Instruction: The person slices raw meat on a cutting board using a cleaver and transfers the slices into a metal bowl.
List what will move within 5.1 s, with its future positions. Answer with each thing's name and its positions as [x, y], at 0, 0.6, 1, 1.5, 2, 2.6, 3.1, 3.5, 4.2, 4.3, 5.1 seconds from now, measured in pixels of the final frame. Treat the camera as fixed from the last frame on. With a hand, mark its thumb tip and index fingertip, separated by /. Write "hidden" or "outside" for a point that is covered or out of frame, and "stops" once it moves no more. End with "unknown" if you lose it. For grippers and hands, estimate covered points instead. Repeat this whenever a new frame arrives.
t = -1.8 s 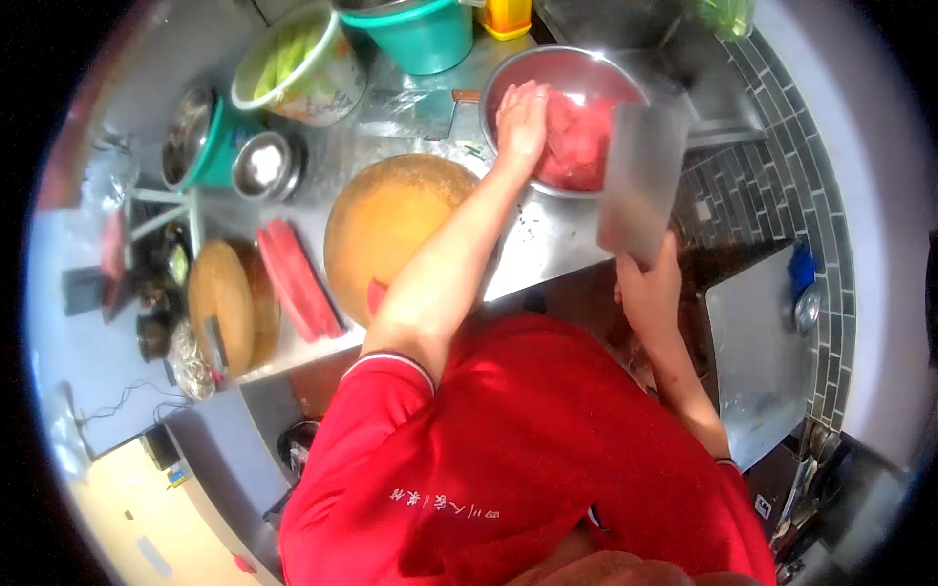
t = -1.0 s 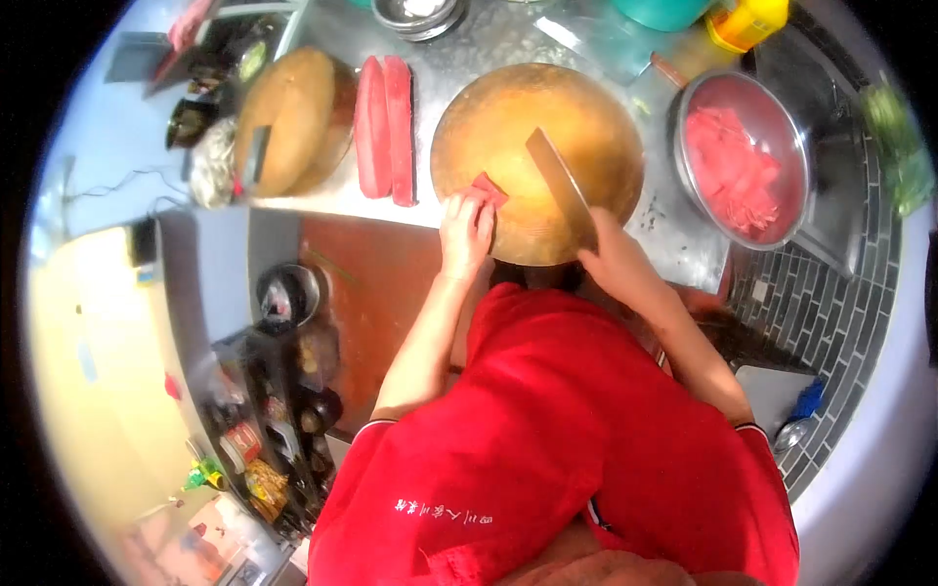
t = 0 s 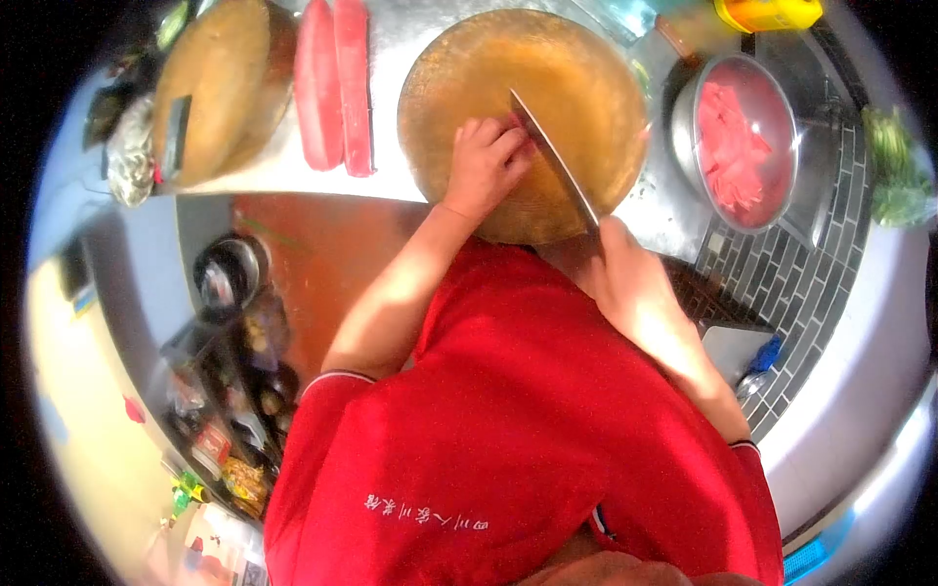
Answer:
steel cleaver: [553, 157] [528, 126] [551, 156] [515, 111] [510, 98] [546, 158] [544, 152] [540, 157] [539, 158] [540, 148] [517, 144]
small chunk of raw meat: [523, 146] [524, 143] [526, 145] [519, 145] [519, 144] [515, 144] [506, 147] [506, 144] [503, 152] [504, 150] [498, 154]
left hand: [522, 154]/[523, 134] [514, 151]/[517, 135] [522, 152]/[522, 135] [516, 153]/[517, 137] [514, 154]/[516, 139] [512, 152]/[513, 136] [507, 156]/[510, 141] [509, 157]/[510, 140] [501, 156]/[505, 141] stops
right hand: [606, 261]/[609, 244] [579, 212]/[576, 193] [609, 256]/[609, 236] [574, 201]/[572, 182] [562, 183]/[560, 165] [605, 254]/[603, 235] [596, 229]/[594, 208] [600, 257]/[600, 237] [596, 241]/[594, 219] [596, 240]/[595, 218] [574, 225]/[574, 205]

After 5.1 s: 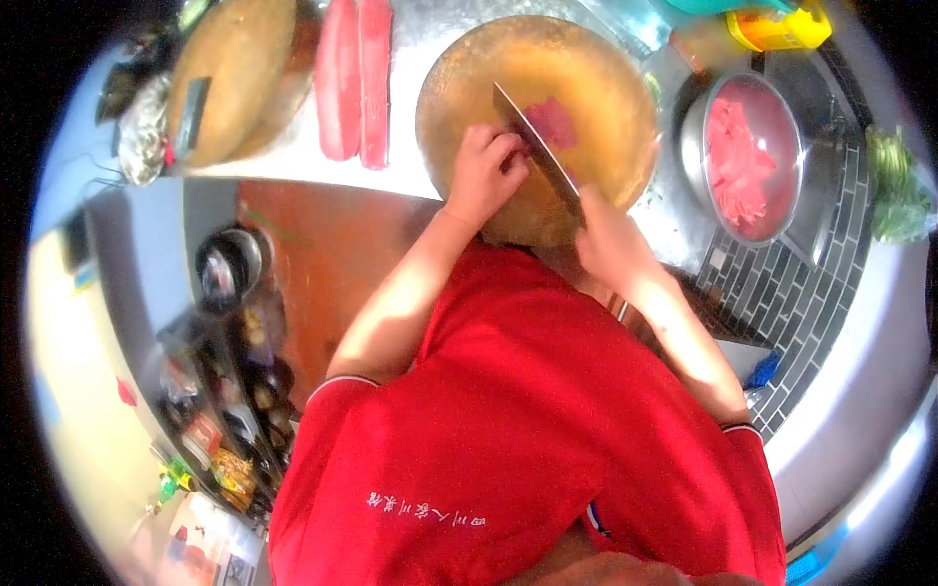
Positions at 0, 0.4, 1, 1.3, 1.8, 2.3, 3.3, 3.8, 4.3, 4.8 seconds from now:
steel cleaver: [535, 145] [542, 153] [540, 152] [529, 142] [549, 166] [509, 121] [541, 169] [508, 133] [534, 169] [536, 175]
small chunk of raw meat: [519, 151] [518, 152] [514, 150] [513, 154] [512, 155] [511, 158] [502, 162] stops
left hand: [517, 160]/[517, 143] [520, 160]/[517, 143] [515, 160]/[516, 146] [514, 160]/[513, 145] [515, 161]/[512, 148] [508, 157]/[509, 145] [505, 166]/[506, 153] stops
right hand: [586, 226]/[587, 207] [594, 241]/[593, 220] [595, 250]/[598, 231] [582, 233]/[581, 214] [600, 256]/[601, 236] [564, 204]/[559, 185] [591, 253]/[593, 231] [562, 219]/[561, 203] [591, 259]/[591, 241] [585, 256]/[586, 240]

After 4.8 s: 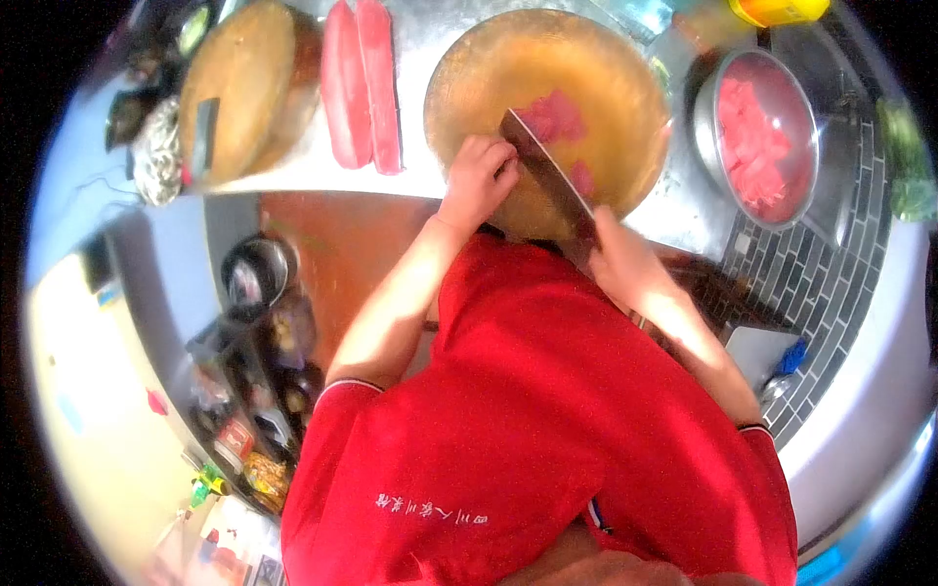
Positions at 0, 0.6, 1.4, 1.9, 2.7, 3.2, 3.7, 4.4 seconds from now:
steel cleaver: [547, 170] [508, 127] [533, 164] [612, 148] [598, 167] [631, 150] [848, 291] [671, 155]
pile of thin raw meat slices: [553, 119] [553, 119] [553, 119] [551, 121] [589, 149] [651, 114] [794, 169] hidden
left hand: [510, 166]/[512, 154] [510, 165]/[511, 153] [504, 168]/[506, 157] [514, 141]/[517, 134] [576, 153]/[580, 126] [630, 134]/[630, 95] [817, 146]/[815, 132] [419, 91]/[414, 80]
right hand: [602, 249]/[602, 233] [563, 200]/[561, 183] [587, 238]/[588, 222] [630, 214]/[631, 191] [593, 229]/[598, 220] [613, 237]/[626, 229] [798, 329]/[806, 330] [673, 240]/[683, 229]

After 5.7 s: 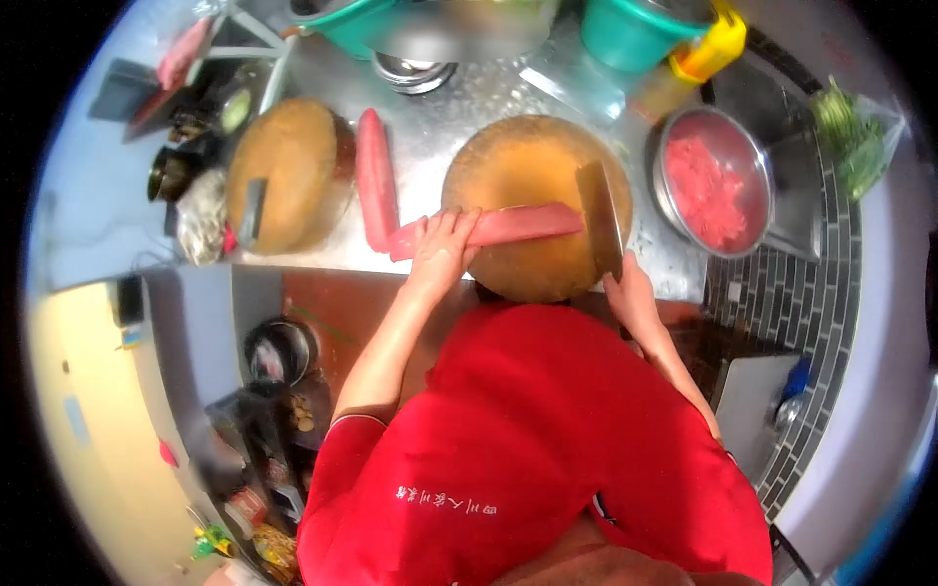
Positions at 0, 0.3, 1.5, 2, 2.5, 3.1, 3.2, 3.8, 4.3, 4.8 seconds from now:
steel cleaver: [599, 217] [600, 216] [598, 192] [585, 185] [591, 192] [593, 194] [602, 213] [574, 176] [587, 195] [594, 205]
left hand: [471, 249]/[477, 209] [484, 254]/[488, 210] [571, 207]/[576, 191] [573, 205]/[575, 192] [572, 207]/[572, 196] stops
right hand: [609, 275]/[618, 259] [608, 275]/[620, 265] [625, 272]/[629, 259] [604, 255]/[607, 245] [609, 258]/[613, 244] [623, 274]/[625, 259] [631, 290]/[634, 278] [597, 242]/[601, 226] [613, 264]/[616, 250] [623, 274]/[624, 258]

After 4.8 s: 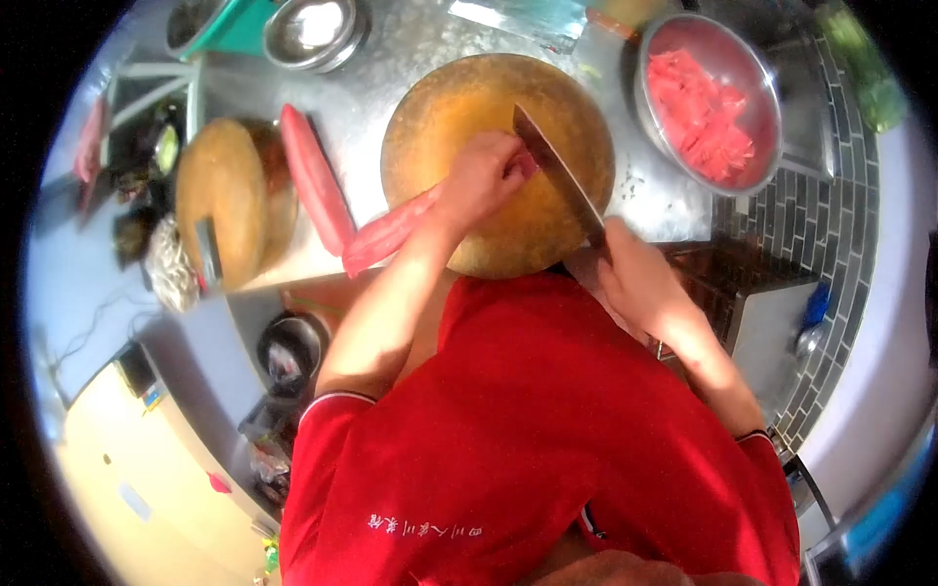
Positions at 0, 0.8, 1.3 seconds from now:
steel cleaver: [558, 170] [555, 174] [528, 142]
right hand: [607, 255]/[607, 235] [610, 267]/[613, 249] [584, 232]/[583, 209]

